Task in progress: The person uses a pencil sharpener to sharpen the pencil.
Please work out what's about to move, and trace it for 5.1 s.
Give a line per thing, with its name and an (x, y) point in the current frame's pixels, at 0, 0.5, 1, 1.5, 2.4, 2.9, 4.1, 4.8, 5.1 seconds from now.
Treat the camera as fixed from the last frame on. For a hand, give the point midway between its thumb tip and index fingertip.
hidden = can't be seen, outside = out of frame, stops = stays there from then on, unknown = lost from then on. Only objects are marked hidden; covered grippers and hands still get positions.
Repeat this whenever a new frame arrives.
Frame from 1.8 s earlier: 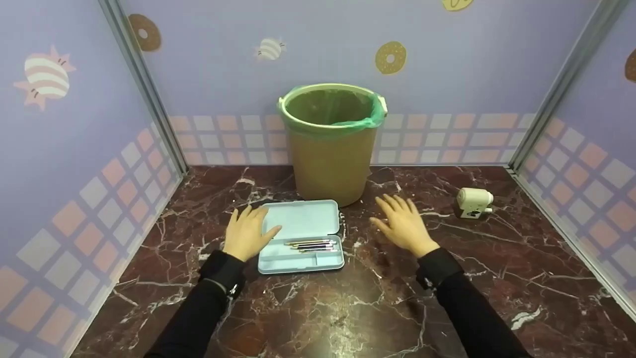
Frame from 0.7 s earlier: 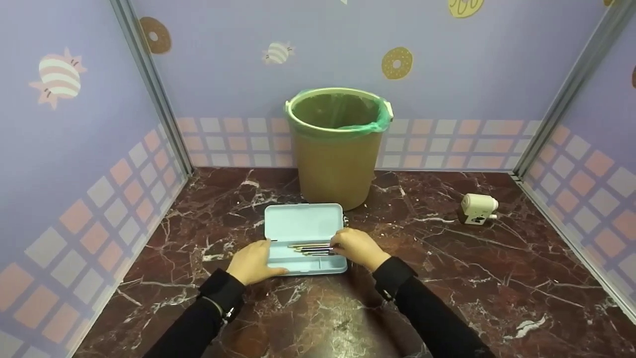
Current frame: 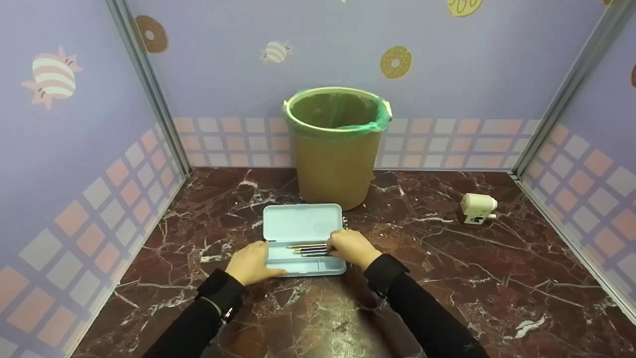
green pencil: hidden (316, 254) (319, 254) (323, 247) (341, 238) (347, 234) (352, 239) stops
left hand: (275, 257) (275, 257) (275, 258) (275, 257) (303, 236) (339, 225) (346, 233) (344, 241) (344, 239)
right hand: (328, 250) (327, 249) (329, 247) (334, 243) (349, 241) (351, 238) (358, 238) stops

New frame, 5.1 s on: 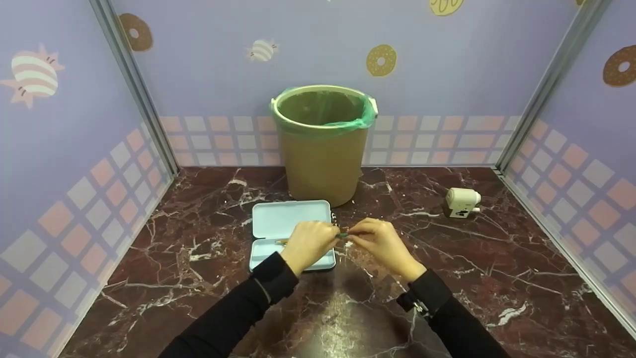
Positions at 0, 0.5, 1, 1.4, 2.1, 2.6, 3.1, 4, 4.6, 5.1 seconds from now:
green pencil: (343, 236) (341, 241) (346, 243) (345, 245) (341, 245) stops
white hand-crank pencil sharpener: (461, 202) (461, 202) (461, 202) (461, 202) (462, 201) (460, 201) (461, 203) (447, 207) (394, 238) (377, 255)
left hand: (332, 234) (324, 238) (328, 239) (327, 241) (323, 241) stops
right hand: (344, 233) (351, 238) (365, 239) (426, 215) (468, 194) (465, 192) (464, 196) (449, 203) (396, 232) (381, 248)

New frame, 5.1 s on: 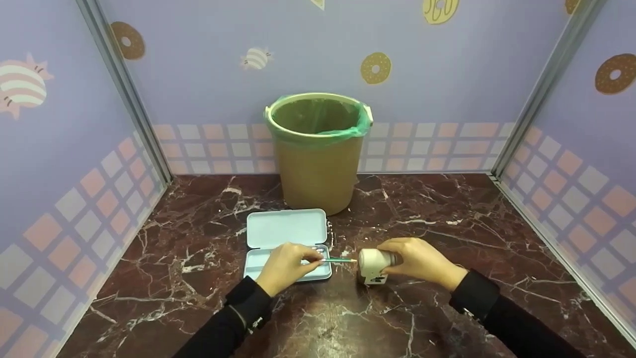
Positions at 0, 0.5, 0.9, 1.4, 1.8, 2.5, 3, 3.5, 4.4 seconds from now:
white hand-crank pencil sharpener: (374, 266) (367, 271) (365, 272) stops
left hand: (320, 256) (320, 261) (323, 263) (322, 262) (325, 264) (328, 264) (341, 265) (351, 271) (352, 272)
right hand: (377, 258) (371, 263) (368, 262) (367, 262) (364, 263) (361, 262) (360, 262) (360, 262) (368, 263)

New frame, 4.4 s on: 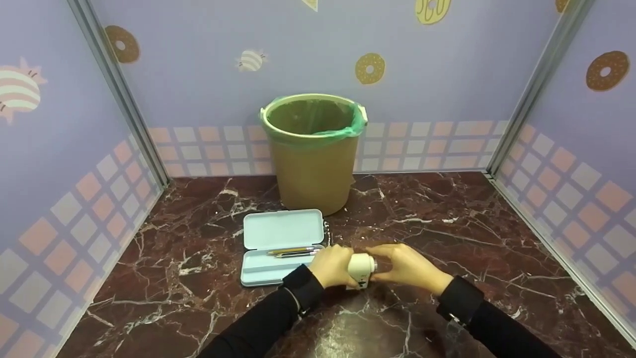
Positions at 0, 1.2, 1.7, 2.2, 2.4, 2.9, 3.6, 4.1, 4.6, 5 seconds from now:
right hand: (365, 262) (377, 283) (380, 281) (382, 263) (380, 257) (377, 244) (374, 242) (375, 255) (377, 273) (375, 279)

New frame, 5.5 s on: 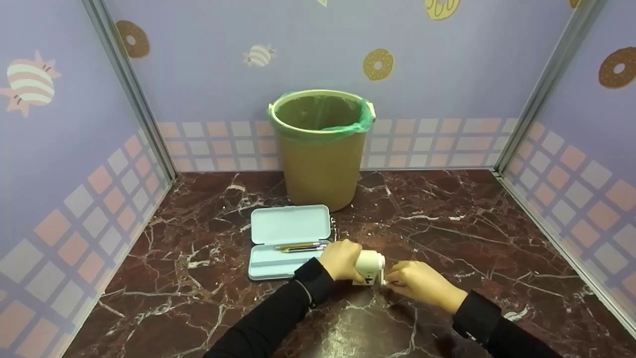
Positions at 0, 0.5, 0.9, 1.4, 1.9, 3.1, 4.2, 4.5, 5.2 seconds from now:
right hand: (385, 282) (388, 275) (389, 271) (389, 254) (386, 245) (382, 240) (383, 271) (381, 272) (383, 282)

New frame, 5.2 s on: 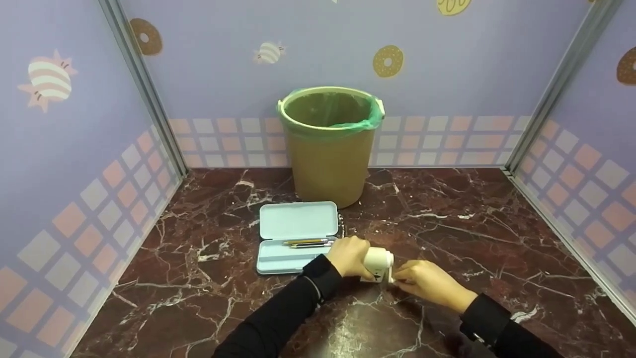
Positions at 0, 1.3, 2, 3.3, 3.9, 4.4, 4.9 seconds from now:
right hand: (391, 279) (397, 260) (393, 239) (392, 239) (392, 250) (394, 261) (390, 274)

